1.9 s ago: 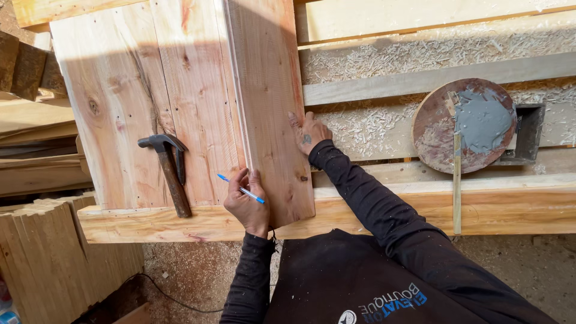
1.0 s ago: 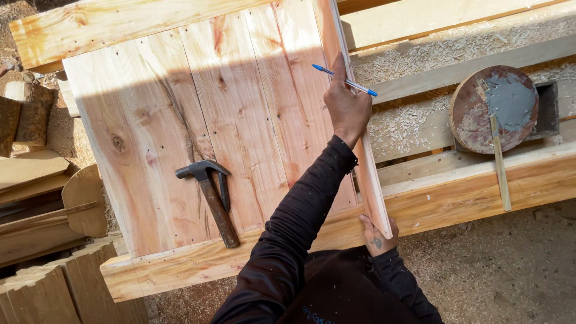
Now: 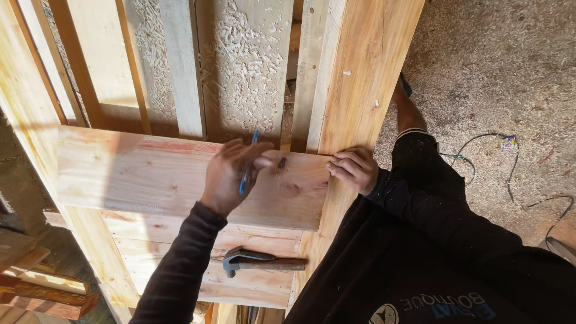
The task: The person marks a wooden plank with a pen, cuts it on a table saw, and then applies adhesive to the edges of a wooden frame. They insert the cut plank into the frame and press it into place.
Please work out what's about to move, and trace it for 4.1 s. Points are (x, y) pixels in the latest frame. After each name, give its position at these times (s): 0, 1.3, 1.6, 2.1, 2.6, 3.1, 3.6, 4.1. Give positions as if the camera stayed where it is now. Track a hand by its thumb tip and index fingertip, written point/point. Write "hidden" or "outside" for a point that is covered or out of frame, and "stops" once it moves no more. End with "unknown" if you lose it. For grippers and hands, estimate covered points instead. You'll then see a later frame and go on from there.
pinkish wooden plank with dark knot: (191, 178) (170, 147) (197, 162) (202, 148) (163, 143) (172, 158) (181, 163) (179, 167)
blue ballpoint pen: (248, 162) (213, 182) (217, 194) (228, 176) (275, 135) (300, 131) (300, 139) (295, 120)
left hand: (273, 164)/(276, 147) (240, 235)/(249, 163) (221, 193)/(229, 178) (230, 182)/(238, 166) (311, 128)/(293, 146) (315, 137)/(309, 141) (315, 142)/(309, 146) (312, 125)/(311, 129)
right hand: (330, 165)/(330, 163) (332, 178)/(327, 163) (346, 180)/(341, 171) (343, 186)/(344, 171) (335, 167)/(329, 156) (332, 169)/(326, 159) (331, 168)/(326, 157) (333, 164)/(326, 153)

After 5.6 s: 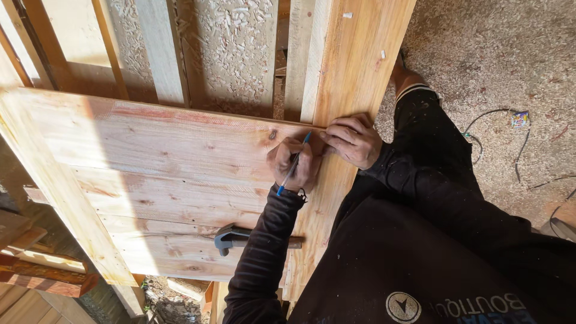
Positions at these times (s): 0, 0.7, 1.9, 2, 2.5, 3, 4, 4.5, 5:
pinkish wooden plank with dark knot: (176, 144) (174, 145) (322, 137) (342, 158) (373, 126) (444, 149) (416, 159) (421, 159) (426, 155)
blue ballpoint pen: (293, 164) (254, 187) hidden hidden hidden hidden hidden hidden hidden
wooden saw sled with long fence: hidden hidden hidden hidden (517, 322) (517, 322) (449, 247) (448, 220) (464, 204)
left hand: (307, 147)/(301, 153) (255, 167)/(250, 171) unknown
right hand: (333, 148)/(323, 138) (327, 156)/(323, 141) (363, 139)/(375, 129) (383, 163)/(396, 156) (375, 236)/(376, 232) (292, 210)/(295, 210) (344, 189)/(346, 192) (347, 236)/(346, 233) (360, 234)/(358, 229)

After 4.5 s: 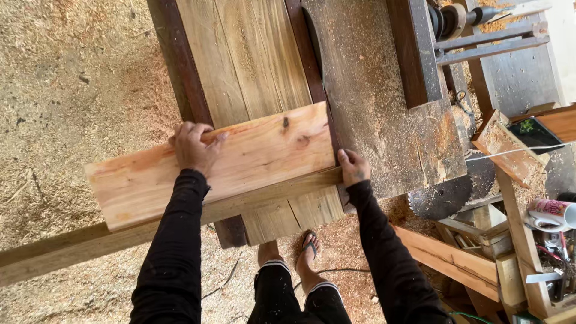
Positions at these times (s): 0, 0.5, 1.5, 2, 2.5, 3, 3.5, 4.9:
pinkish wooden plank with dark knot: (216, 165) (218, 152) (231, 111) (231, 105) (228, 99) (232, 95) (233, 98) (240, 100)
wooden saw sled with long fence: (256, 95) (238, 88) (247, 55) (246, 50) (242, 45) (247, 42) (248, 43) (257, 43)
left hand: (228, 132)/(212, 132) (227, 121)/(211, 121) (244, 75)/(227, 75) (244, 68)/(230, 70) (243, 62)/(231, 67) (248, 58)/(236, 62) (246, 59)/(233, 62) (257, 63)/(243, 67)
right hand: (341, 151)/(342, 148) (335, 134)/(334, 134) (285, 157)/(276, 128) (286, 149)/(274, 121) (285, 146)/(275, 118) (290, 144)/(278, 115) (289, 143)/(279, 114) (352, 90)/(351, 91)

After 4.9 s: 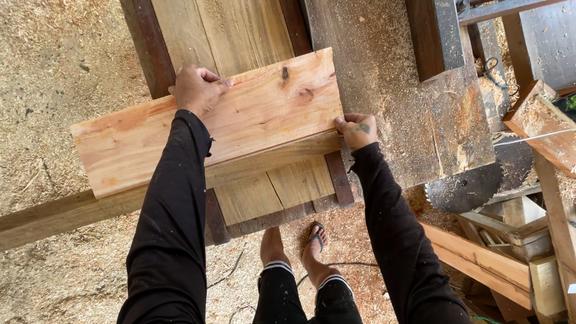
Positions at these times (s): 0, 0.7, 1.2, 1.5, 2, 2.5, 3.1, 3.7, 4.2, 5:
pinkish wooden plank with dark knot: (212, 121) (206, 122) (207, 126) (206, 127) (194, 126) (198, 128) (182, 132) (150, 169) (159, 130) (147, 149)
wooden saw sled with long fence: (239, 65) (227, 74) (234, 75) (235, 73) (230, 71) (235, 78) (217, 77) (123, 64) (178, 72) (178, 72)
thin wood offcut strip: hidden hidden hidden hidden hidden hidden outside outside outside (251, 21)
left hand: (232, 84)/(218, 87) (227, 87)/(214, 92) (227, 89)/(215, 92) (230, 90)/(217, 93) (228, 87)/(214, 90) (233, 92)/(219, 95) (215, 89)/(200, 93) (155, 124)/(139, 132) (178, 87)/(165, 92) (172, 108)/(159, 113)
right hand: (335, 118)/(335, 119) (274, 172)/(277, 130) (269, 174)/(276, 132) (272, 173)/(277, 134) (266, 173)/(272, 133) (266, 176)/(274, 136) (258, 173)/(264, 137) (365, 155)/(355, 162) (350, 169)/(344, 181) (259, 25)/(269, 30)

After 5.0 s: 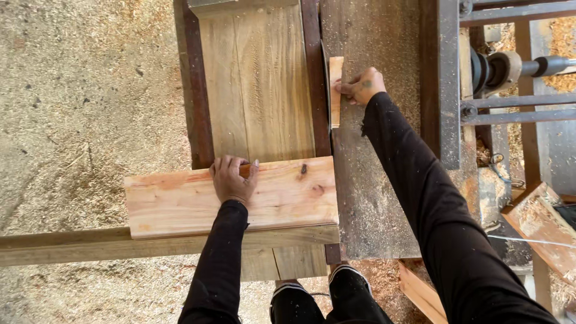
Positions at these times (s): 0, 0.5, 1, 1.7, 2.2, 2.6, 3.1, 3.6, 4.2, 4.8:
pinkish wooden plank with dark knot: (232, 197) (240, 183) (239, 193) (229, 181) (240, 212) (238, 193) (180, 314) outside outside outside
left hand: (255, 162)/(244, 164) (267, 145)/(256, 149) (258, 157)/(248, 162) (259, 150)/(235, 146) (222, 215)/(217, 218) (236, 218)/(250, 218) outside outside outside outside
right hand: (338, 86)/(346, 89) (364, 97)/(371, 97) (339, 97)/(354, 98) (446, 135)/(426, 139) (317, 134)/(311, 109) (195, 129)/(181, 106) (253, 222)/(274, 206) (162, 319)/(176, 298) outside outside

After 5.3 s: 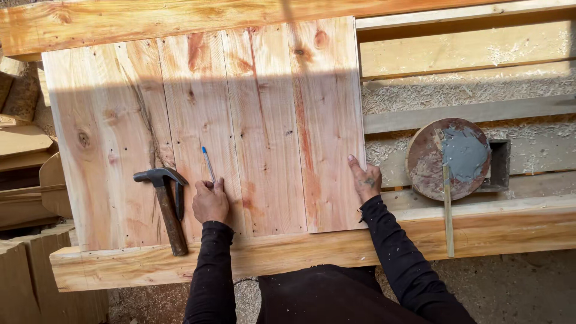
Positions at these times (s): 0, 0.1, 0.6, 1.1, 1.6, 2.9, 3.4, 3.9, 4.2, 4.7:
pinkish wooden plank with dark knot: (328, 124) (328, 122) (321, 120) (333, 117) (319, 113) (342, 147) (345, 141) (331, 137) (325, 130) (325, 132)
blue ballpoint pen: (209, 166) (212, 161) (326, 40) outside (390, 33) (313, 203) (316, 208) (366, 232) (398, 207) (394, 201)
left hand: (220, 179)/(210, 187) (218, 175)/(211, 184) (331, 45)/(330, 43) outside (376, 49)/(373, 50) (323, 210)/(309, 193) (334, 215)/(311, 194) (362, 219)/(356, 207) (391, 207)/(379, 210) (386, 197)/(379, 192)
right hand: (349, 156)/(358, 178) (349, 155)/(355, 175) (345, 152)/(350, 169) (346, 153)/(346, 164) (347, 150)/(348, 161) (357, 140)/(360, 155) (364, 143)/(359, 142) (351, 164)/(350, 154) stops

